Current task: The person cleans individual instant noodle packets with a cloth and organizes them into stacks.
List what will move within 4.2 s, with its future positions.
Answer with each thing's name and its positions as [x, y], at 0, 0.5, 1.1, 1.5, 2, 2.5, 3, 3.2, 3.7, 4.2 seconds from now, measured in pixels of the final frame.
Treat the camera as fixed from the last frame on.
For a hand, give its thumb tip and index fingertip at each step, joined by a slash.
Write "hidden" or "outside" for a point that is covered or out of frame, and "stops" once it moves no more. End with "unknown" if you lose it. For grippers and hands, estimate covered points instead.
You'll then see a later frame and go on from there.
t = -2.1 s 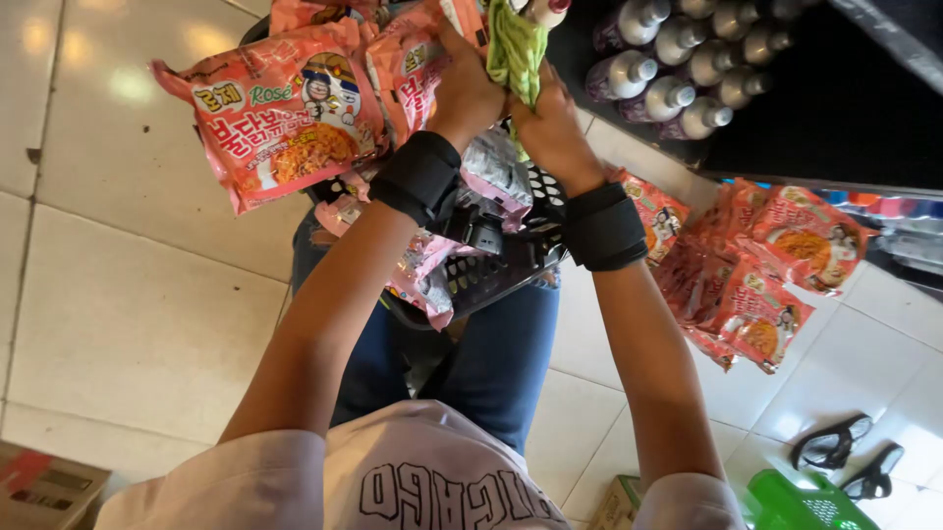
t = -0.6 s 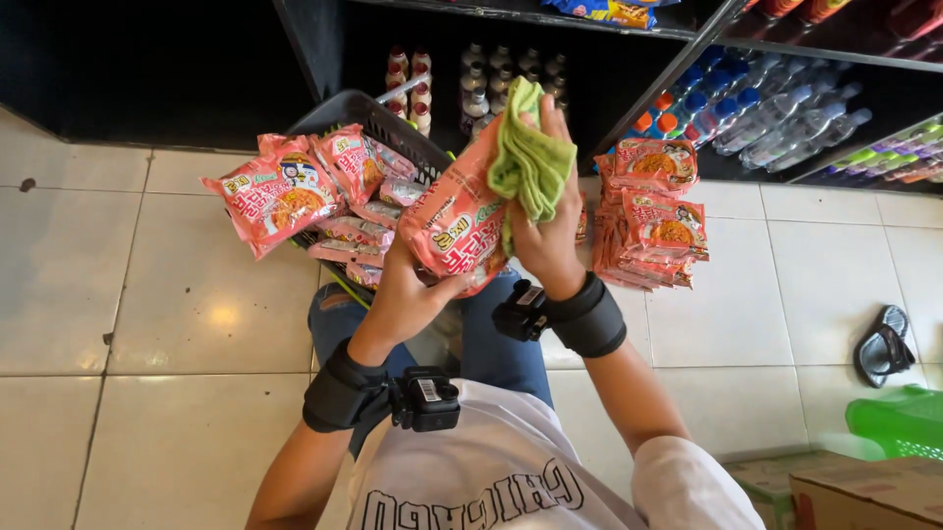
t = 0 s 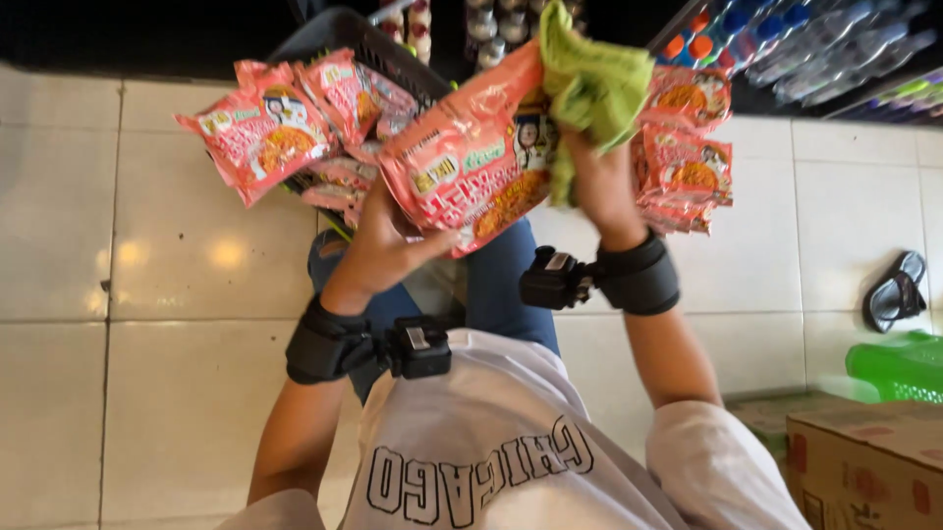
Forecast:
green cleaning cloth: [592, 88] [551, 160] [522, 146] [487, 170] [611, 217] [656, 166] [612, 158] [610, 163] [559, 114] [376, 80]
pink instant noodle packet: [474, 155] [465, 188] [457, 192] [449, 202] [598, 149] [625, 138] [598, 138] [585, 138] [509, 127] [509, 127]
left hand: [457, 235]/[429, 156] [447, 181]/[395, 120] [427, 202]/[423, 173] [444, 219]/[446, 174] [544, 170]/[508, 146] [593, 175]/[562, 191] [581, 187]/[540, 170] [573, 180]/[547, 179] [513, 143]/[505, 133] [374, 117]/[319, 98]
right hand: [568, 128]/[572, 86] [560, 158]/[524, 142] [490, 181]/[498, 138] [463, 199]/[479, 149] [578, 235]/[574, 203] [631, 174]/[651, 160] [595, 181]/[620, 161] [594, 179]/[621, 157] [546, 138]/[550, 110] [378, 106]/[375, 71]

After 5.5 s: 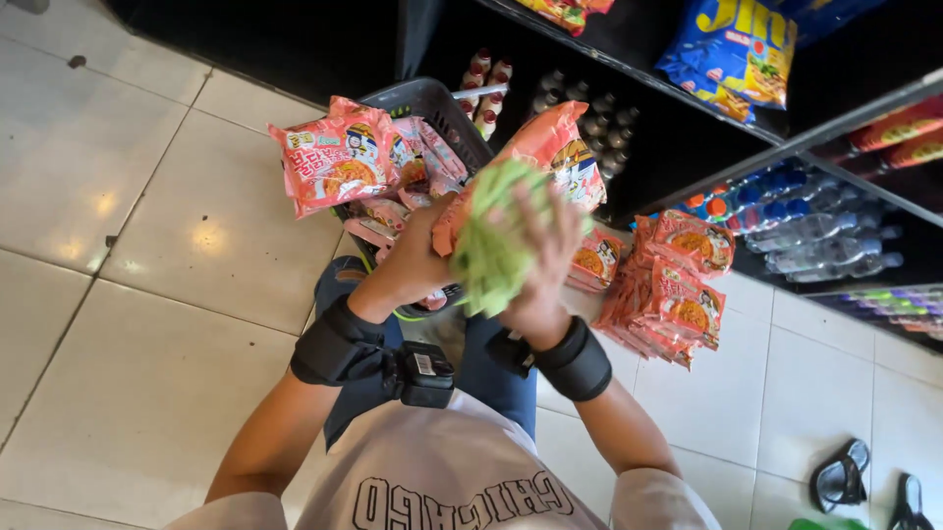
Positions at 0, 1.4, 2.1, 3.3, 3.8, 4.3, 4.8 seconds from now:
green cleaning cloth: [498, 236] [591, 224] [520, 299] [521, 261] [650, 309] [632, 316] [584, 324]
pink instant noodle packet: [530, 174] [499, 277] [490, 226] [503, 224] [585, 272] [579, 307] [548, 316]
left hand: [490, 264]/[492, 201] [457, 295]/[461, 242] [477, 210]/[508, 208] [482, 226]/[468, 184] [546, 251]/[524, 230] [558, 303]/[540, 288] [554, 337]/[517, 317]
right hand: [478, 249]/[508, 201] [583, 225]/[570, 208] [504, 306]/[520, 267] [487, 305]/[538, 224] [597, 306]/[619, 280] [612, 322]/[626, 316] [570, 334]/[586, 326]

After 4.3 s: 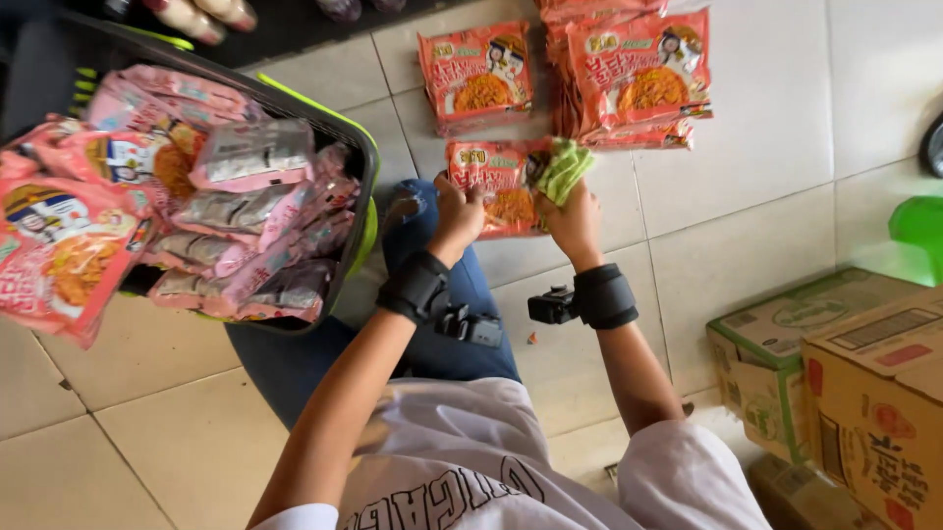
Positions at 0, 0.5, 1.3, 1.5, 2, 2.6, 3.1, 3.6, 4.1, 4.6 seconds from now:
green cleaning cloth: [563, 169] [536, 173] [461, 200] [307, 173] [48, 231] outside [58, 387] [104, 342] [243, 161] [244, 259]
pink instant noodle packet: [498, 187] [494, 183] [377, 240] [377, 240] [377, 240] [377, 240] [377, 240] [377, 240] hidden hidden
pink instant noodle packet: [62, 253] [62, 253] [62, 253] [62, 253] [45, 252] [80, 235] [104, 278] [130, 325] [212, 312] [232, 270]
left hand: [479, 185]/[452, 175] [513, 200]/[468, 194] [328, 176]/[326, 162] [79, 218]/[60, 218] [66, 247]/[34, 266] [144, 329]/[105, 317] [215, 343]/[173, 332] [127, 357]/[86, 313] [155, 383]/[140, 333] [211, 270]/[182, 238]
right hand: [539, 192]/[556, 172] [524, 196]/[539, 175] [443, 227]/[443, 191] [305, 216]/[295, 166] [67, 267]/[56, 219] outside [85, 403]/[25, 378] [157, 380]/[89, 332] [250, 215]/[246, 158] [217, 328]/[208, 232]

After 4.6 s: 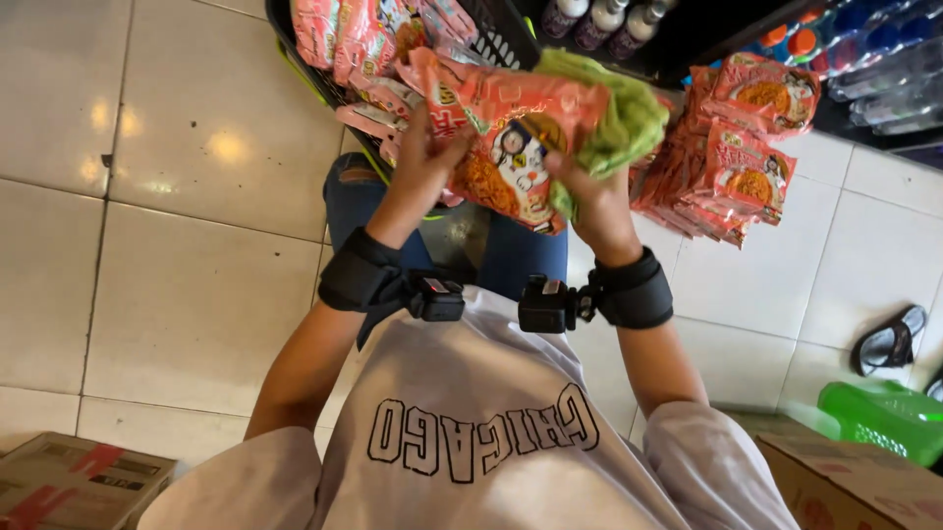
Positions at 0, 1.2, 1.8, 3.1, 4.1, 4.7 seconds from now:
green cleaning cloth: [611, 122] [599, 115] [562, 197] [560, 129] [671, 237] [600, 207]
pink instant noodle packet: [505, 143] [481, 153] [490, 123] [508, 150] [602, 221] [584, 203]
left hand: [463, 139]/[451, 106] [495, 173]/[504, 88] [503, 135]/[479, 74] [513, 193]/[500, 142] [575, 240]/[556, 181] [576, 249]/[558, 220]
right hand: [553, 158]/[570, 99] [533, 174]/[524, 151] [488, 206]/[499, 164] [515, 155]/[550, 74] [632, 250]/[649, 227] [596, 235]/[612, 212]

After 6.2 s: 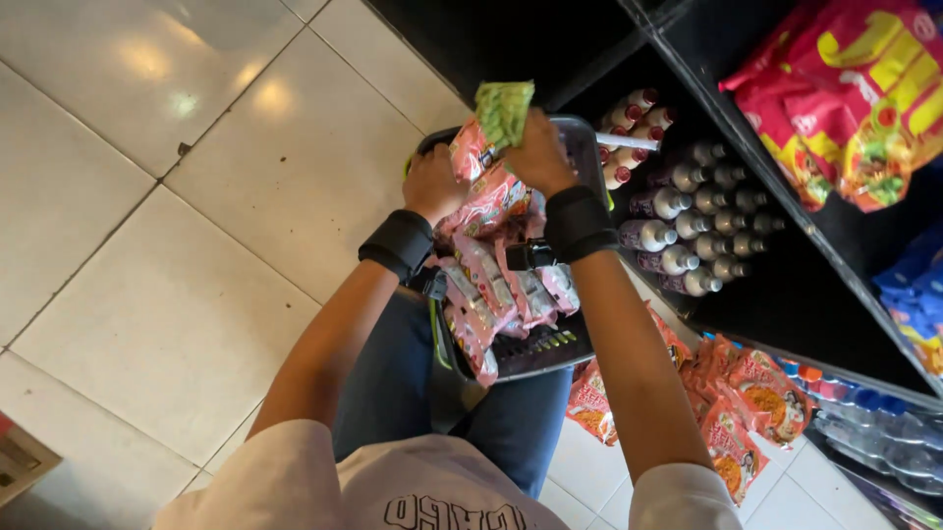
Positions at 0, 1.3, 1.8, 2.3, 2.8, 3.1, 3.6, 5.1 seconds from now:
green cleaning cloth: [504, 110] [659, 304] [623, 344] [652, 339] [683, 327] [688, 325] [642, 325] [692, 344]
pink instant noodle packet: [473, 147] [596, 325] [648, 319] [601, 329] [609, 363] [618, 331] [626, 294] [633, 354]
left hand: [466, 178]/[443, 150] [585, 346]/[606, 281] [602, 349]/[617, 275] [586, 349]/[614, 282] [586, 369]/[598, 303] [610, 334]/[621, 283] [600, 290]/[596, 241] [604, 390]/[610, 280]
right hand: [506, 142]/[508, 118] [635, 322]/[652, 295] [610, 343]/[638, 329] [634, 343]/[664, 318] [681, 339]/[681, 307] [655, 338]/[709, 315] [613, 345]/[655, 311] [656, 386]/[627, 383]

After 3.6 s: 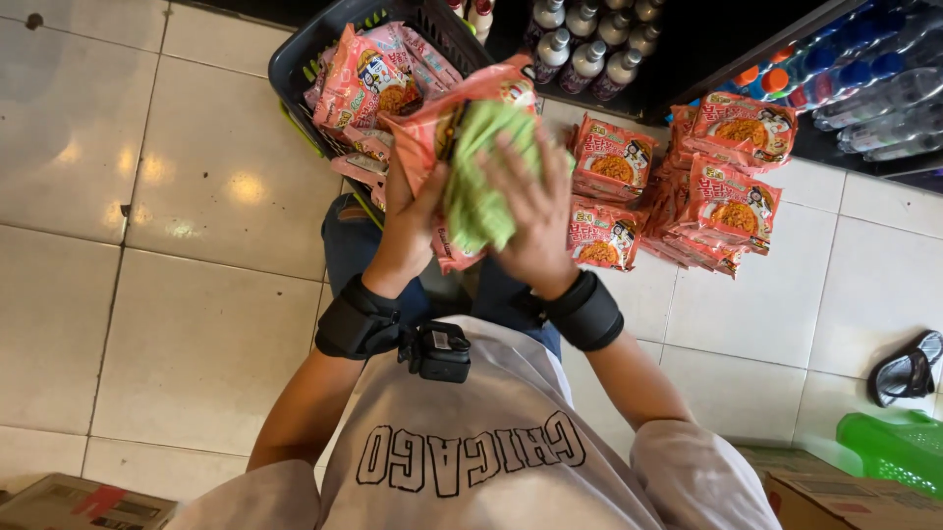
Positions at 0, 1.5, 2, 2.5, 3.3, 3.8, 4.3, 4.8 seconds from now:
green cleaning cloth: [486, 174] [549, 159] [555, 206] [591, 259] [713, 318] [610, 283] [573, 257] [586, 255]
pink instant noodle packet: [457, 155] [506, 204] [543, 257] [590, 312] [654, 282] [569, 268] [554, 244] [546, 266]
left hand: [432, 167]/[411, 122] [496, 255]/[461, 148] [518, 281]/[507, 173] [558, 314]/[593, 226] [601, 277]/[610, 227] [537, 273]/[534, 234] [564, 287]/[517, 241] [568, 251]/[547, 255]
right hand: [480, 209]/[482, 153] [541, 220]/[509, 236] [561, 231]/[526, 232] [549, 297]/[582, 233] [668, 302]/[679, 290] [590, 288]/[608, 277] [558, 278]/[583, 245] [569, 267]/[589, 242]

